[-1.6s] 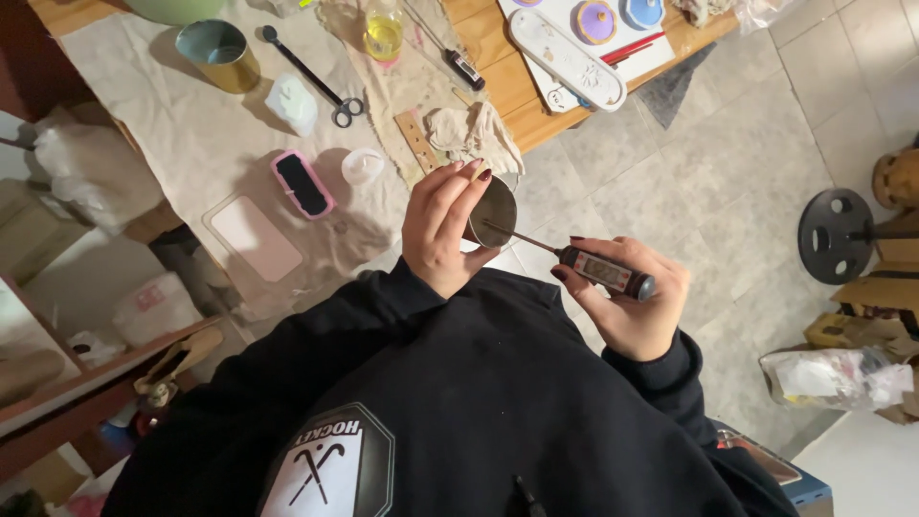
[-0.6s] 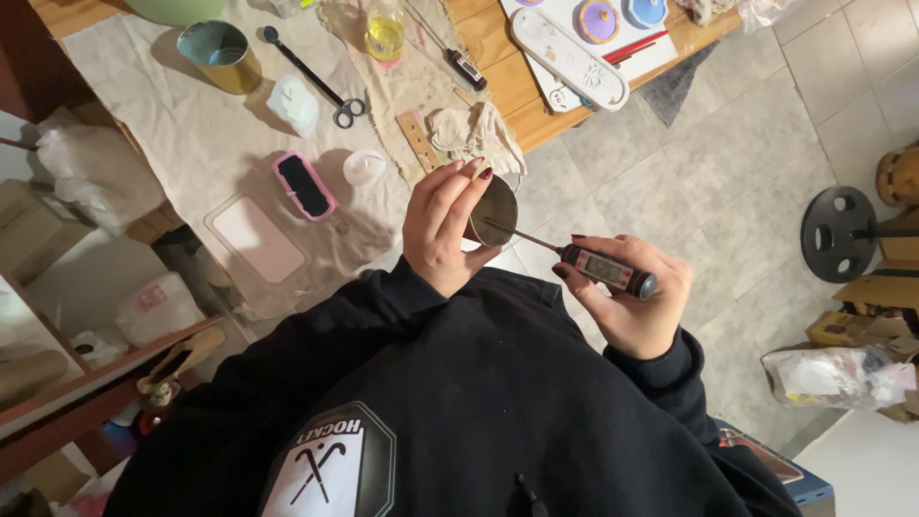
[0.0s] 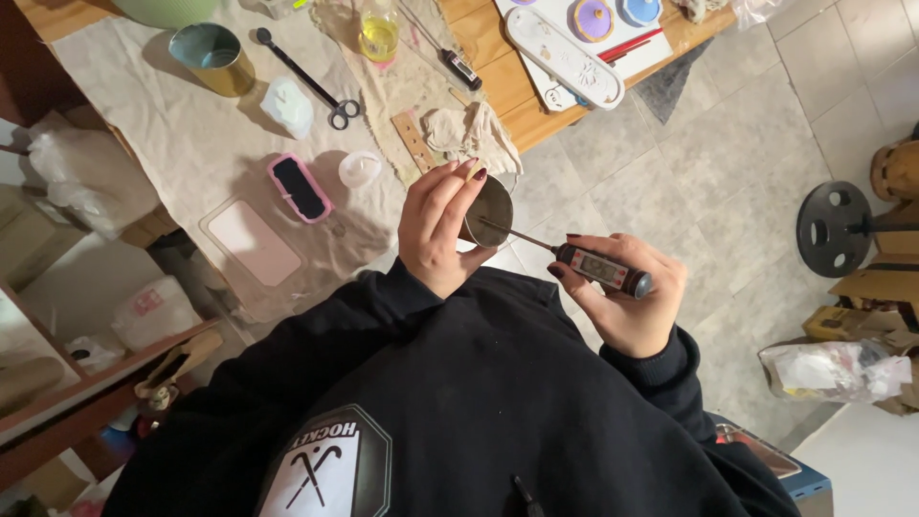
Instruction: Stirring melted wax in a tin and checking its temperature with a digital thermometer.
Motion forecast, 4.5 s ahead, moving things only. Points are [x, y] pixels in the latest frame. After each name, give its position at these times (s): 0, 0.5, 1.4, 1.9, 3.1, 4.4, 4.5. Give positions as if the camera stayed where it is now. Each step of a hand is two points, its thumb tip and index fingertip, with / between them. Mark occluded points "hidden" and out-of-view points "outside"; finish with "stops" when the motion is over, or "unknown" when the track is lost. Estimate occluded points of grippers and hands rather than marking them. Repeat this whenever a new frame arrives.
digital probe thermometer: [576, 257] [575, 258] [566, 266] [554, 268] [568, 260] [572, 266] [573, 267]
right hand: [555, 266]/[575, 242] [554, 266]/[573, 243] [553, 269]/[571, 244] [544, 275]/[556, 245] [553, 268]/[565, 243] stops

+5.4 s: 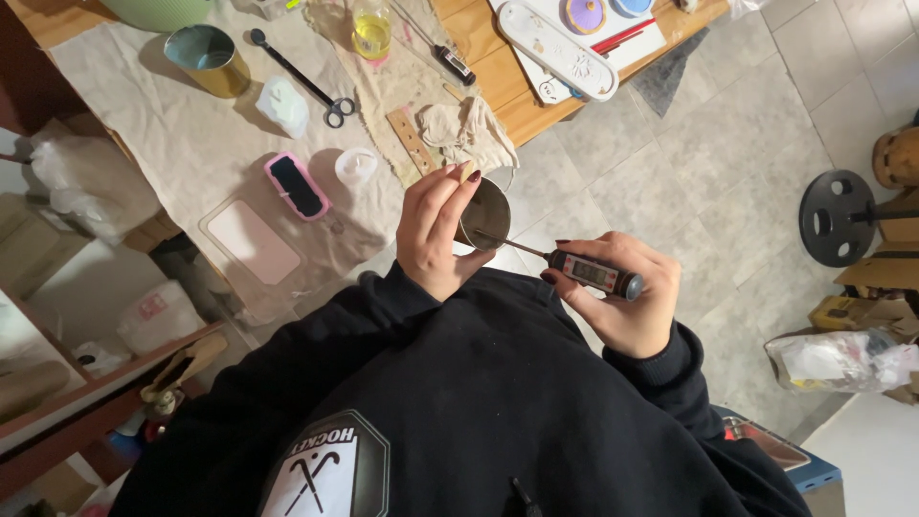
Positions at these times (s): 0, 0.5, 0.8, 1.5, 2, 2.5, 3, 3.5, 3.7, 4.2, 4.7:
metal tin with wire handle: [485, 215] [484, 216] [485, 217] [484, 215] [473, 206] [459, 203] [423, 207] [437, 211] [453, 210] [506, 213] [486, 206]
digital probe thermometer: [569, 264] [569, 264] [570, 260] [568, 264] [588, 272] [668, 238] [511, 125] [471, 113] [464, 119] [476, 110] [476, 110]
wooden stirring stick: [467, 172] [466, 173] [467, 173] [466, 173] [450, 175] [435, 174] [398, 183] [410, 187] [428, 182] [498, 172] [491, 239]
left hand: [490, 239]/[476, 177] [487, 244]/[476, 178] [487, 244]/[477, 178] [487, 239]/[476, 178] [490, 234]/[459, 166] [480, 226]/[441, 159] [456, 217]/[395, 164] [467, 216]/[403, 170] [480, 223]/[422, 166] [522, 242]/[498, 169] [508, 242]/[470, 159]
right hand: [550, 273]/[563, 249] [549, 275]/[561, 251] [553, 265]/[571, 241] [551, 274]/[562, 247] [575, 276]/[594, 248] [647, 250]/[663, 234] [521, 134]/[522, 121] [477, 117]/[484, 108] [471, 122]/[480, 109] [512, 164]/[501, 155] [521, 245]/[505, 234]

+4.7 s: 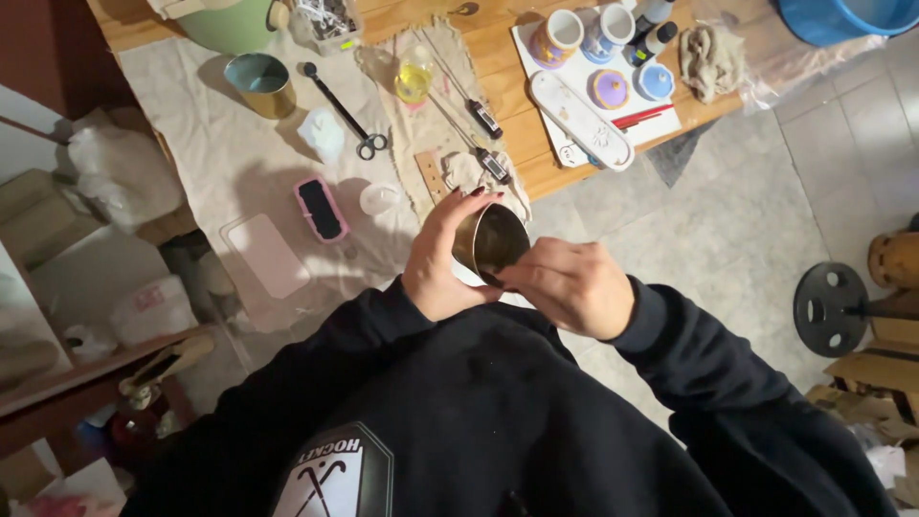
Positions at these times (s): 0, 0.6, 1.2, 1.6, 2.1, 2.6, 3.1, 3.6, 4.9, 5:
metal tin with wire handle: [490, 243] [486, 246] [484, 247] [482, 241] [479, 228] [476, 232] [481, 234] [480, 232] [473, 233] [473, 236]
wooden stirring stick: [491, 273] [506, 262] [486, 251] [495, 229] [481, 262] [491, 238] [495, 225] [487, 263] [489, 261] [496, 236]
left hand: [505, 280]/[481, 197] [500, 278]/[480, 197] [498, 279]/[480, 201] [493, 275]/[477, 196] [497, 258]/[460, 192] [492, 258]/[459, 193] [493, 264]/[467, 196] [494, 269]/[465, 196] stops
right hand: [518, 283]/[505, 269] [525, 275]/[510, 264] [516, 261]/[496, 247] [517, 241]/[505, 227] [501, 269]/[493, 257] [516, 250]/[503, 240] [523, 239]/[513, 229] [507, 269]/[496, 258] [507, 266]/[496, 259] [514, 246]/[502, 236]

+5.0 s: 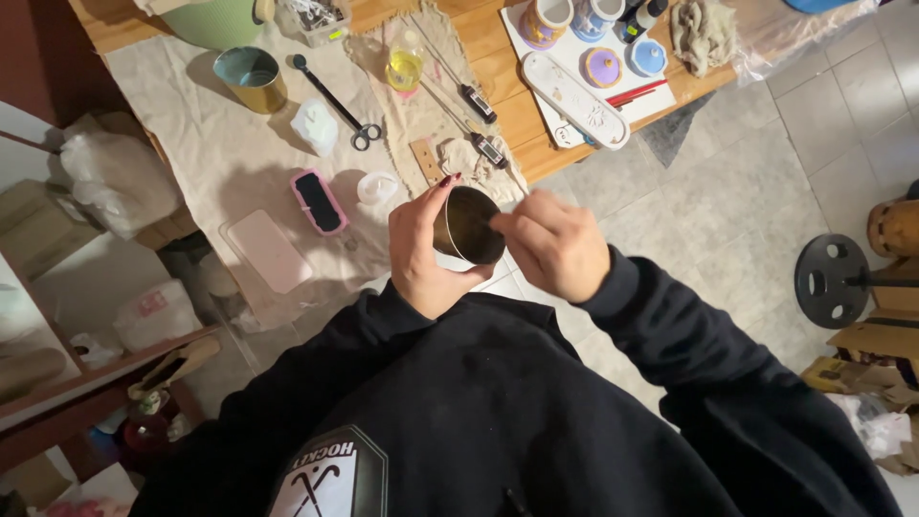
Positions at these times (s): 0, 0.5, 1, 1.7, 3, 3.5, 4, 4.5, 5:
metal tin with wire handle: [468, 225] [460, 227] [451, 232] [441, 230] [425, 230] [429, 232] [432, 230] [420, 228] [422, 228]
wooden stirring stick: [491, 224] [471, 218] [454, 214] [457, 245] [441, 245] [448, 226] [438, 213] [433, 231] [428, 250]
left hand: [489, 253]/[451, 180] [482, 257]/[432, 180] [475, 258]/[420, 180] [469, 260]/[420, 181] [454, 257]/[401, 179] stops
right hand: [510, 233]/[497, 223] [496, 229]/[483, 219] [476, 224]/[463, 213] [475, 251]/[462, 246] [462, 256]/[446, 244] [468, 242]/[452, 230] [457, 223]/[446, 213] [444, 241]/[430, 228] [445, 264]/[431, 247]

